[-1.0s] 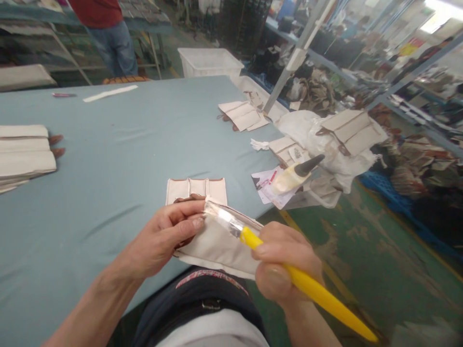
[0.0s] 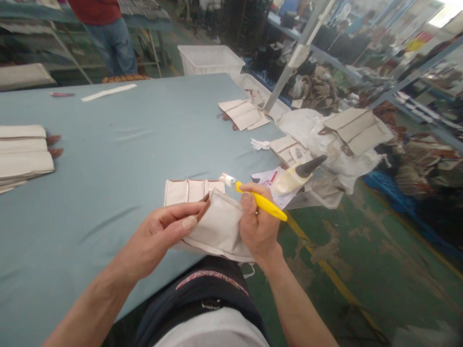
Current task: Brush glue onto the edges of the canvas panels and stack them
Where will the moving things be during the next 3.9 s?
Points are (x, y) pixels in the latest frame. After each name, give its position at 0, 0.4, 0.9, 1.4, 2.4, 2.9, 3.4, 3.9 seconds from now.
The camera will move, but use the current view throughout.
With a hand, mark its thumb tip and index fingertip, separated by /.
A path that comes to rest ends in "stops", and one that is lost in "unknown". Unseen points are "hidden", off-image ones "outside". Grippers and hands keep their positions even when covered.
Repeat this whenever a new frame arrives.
yellow-handled glue brush: (252, 196) (254, 187) (256, 221) (236, 237) (258, 223) (270, 228) (262, 234) (265, 237)
cream canvas panel with brown lining: (216, 227) (216, 223) (214, 242) (202, 235) (219, 227) (224, 226) (224, 225) (222, 222)
left hand: (198, 220)/(207, 212) (202, 239)/(213, 243) (194, 239)/(203, 254) (198, 241)/(201, 255) (206, 221)/(212, 218) (212, 221)/(216, 221) (211, 219)/(216, 220) (208, 216)/(214, 216)
right hand: (247, 193)/(239, 189) (253, 180)/(243, 182) (263, 210)/(248, 225) (243, 218)/(232, 235) (251, 225)/(239, 227) (265, 230)/(249, 226) (255, 234)/(243, 233) (255, 241)/(244, 234)

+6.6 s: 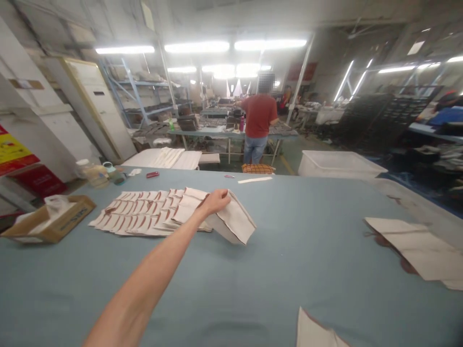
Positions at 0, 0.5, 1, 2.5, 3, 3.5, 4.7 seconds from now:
cream canvas panel with brown lining: (231, 218) (205, 203) (206, 203) (212, 206) stops
cream canvas panel with brown lining: (318, 335) (318, 335) (318, 335) outside (290, 338) outside hidden
left hand: (232, 197)/(230, 193) (199, 213)/(195, 210) (203, 218)/(196, 209) outside (308, 341)/(316, 344) outside unknown

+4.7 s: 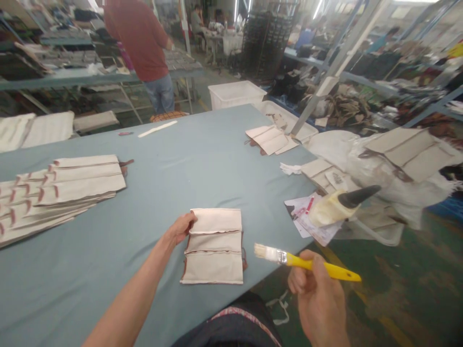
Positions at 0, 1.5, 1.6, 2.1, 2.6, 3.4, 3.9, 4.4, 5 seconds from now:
yellow-handled glue brush: (307, 264) (319, 316) (325, 316) (339, 299) (334, 314) (312, 275) (334, 284) (359, 283) (340, 291)
cream canvas panel with brown lining: hidden (261, 262) (260, 259) (258, 257) (260, 258) (283, 294) (286, 312) (305, 323) (295, 303)
right hand: (315, 253)/(299, 257) (323, 307)/(302, 313) (322, 300)/(302, 310) (323, 286)/(308, 290) (321, 306)/(303, 310) (318, 264)/(297, 274) (339, 282)/(314, 283) (332, 270)/(313, 271) (325, 282)/(311, 285)

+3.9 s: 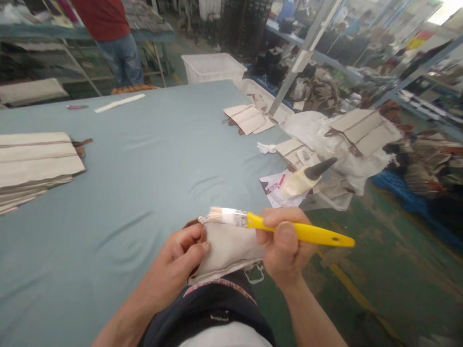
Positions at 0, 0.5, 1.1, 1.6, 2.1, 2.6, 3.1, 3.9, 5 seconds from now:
yellow-handled glue brush: (275, 226) (293, 220) (282, 232) (276, 215) (245, 217) (233, 233) (238, 244) (246, 217) (233, 215)
cream canvas panel with brown lining: (227, 249) (237, 254) (232, 245) (214, 234) (204, 229) (199, 211) (203, 214) (214, 229) (207, 230)
left hand: (212, 242)/(205, 257) (221, 246)/(205, 253) (218, 234)/(208, 244) unknown
right hand: (279, 222)/(261, 228) (274, 214)/(260, 219) (270, 227)/(260, 232) (276, 212)/(263, 215) (247, 210)/(238, 221) (230, 229)/(222, 235) (231, 237)/(222, 242) (253, 200)/(244, 218) (232, 198)/(229, 219)

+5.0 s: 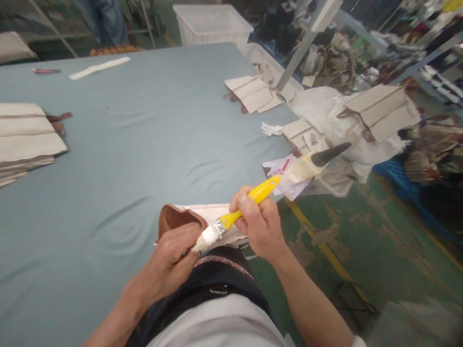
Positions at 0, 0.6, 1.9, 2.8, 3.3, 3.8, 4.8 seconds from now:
yellow-handled glue brush: (237, 212) (260, 223) (269, 232) (263, 236) (266, 214) (255, 210) (271, 226)
cream canvas panel with brown lining: (205, 224) (216, 220) (226, 243) (224, 247) (222, 237) (201, 220) (208, 220)
left hand: (200, 240)/(201, 259) (196, 238)/(194, 258) (222, 241)/(221, 232) (220, 236)/(220, 226) (211, 225)/(215, 214) (180, 207)/(186, 213) (189, 233)/(189, 241)
right hand: (237, 192)/(232, 215) (270, 206)/(259, 225) (273, 228)/(254, 230) (263, 241)/(251, 245) (259, 217)/(246, 213) (253, 209)/(245, 206) (276, 220)/(259, 226)

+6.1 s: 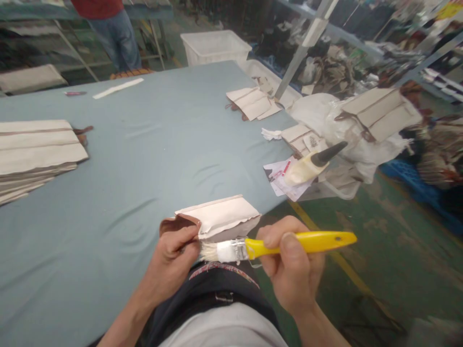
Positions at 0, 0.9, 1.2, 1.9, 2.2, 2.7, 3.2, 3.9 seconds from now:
yellow-handled glue brush: (273, 247) (286, 235) (260, 212) (247, 209) (249, 199) (259, 188) (273, 186) (270, 192)
cream canvas panel with brown lining: (214, 221) (225, 246) (225, 247) (218, 228) (219, 229) (222, 215) (228, 218) (228, 232)
left hand: (200, 239)/(198, 258) (215, 235)/(225, 233) (215, 235)/(222, 233) (222, 227)/(227, 219) (213, 208)/(223, 212) (208, 229)/(218, 224) (212, 225)/(219, 229) (213, 241)/(224, 248)
right hand: (277, 233)/(261, 249) (262, 227)/(254, 233) (252, 207)/(243, 215) (244, 208)/(237, 204) (247, 195)/(238, 195) (257, 184)/(248, 186) (277, 181)/(266, 185) (262, 174)/(262, 206)

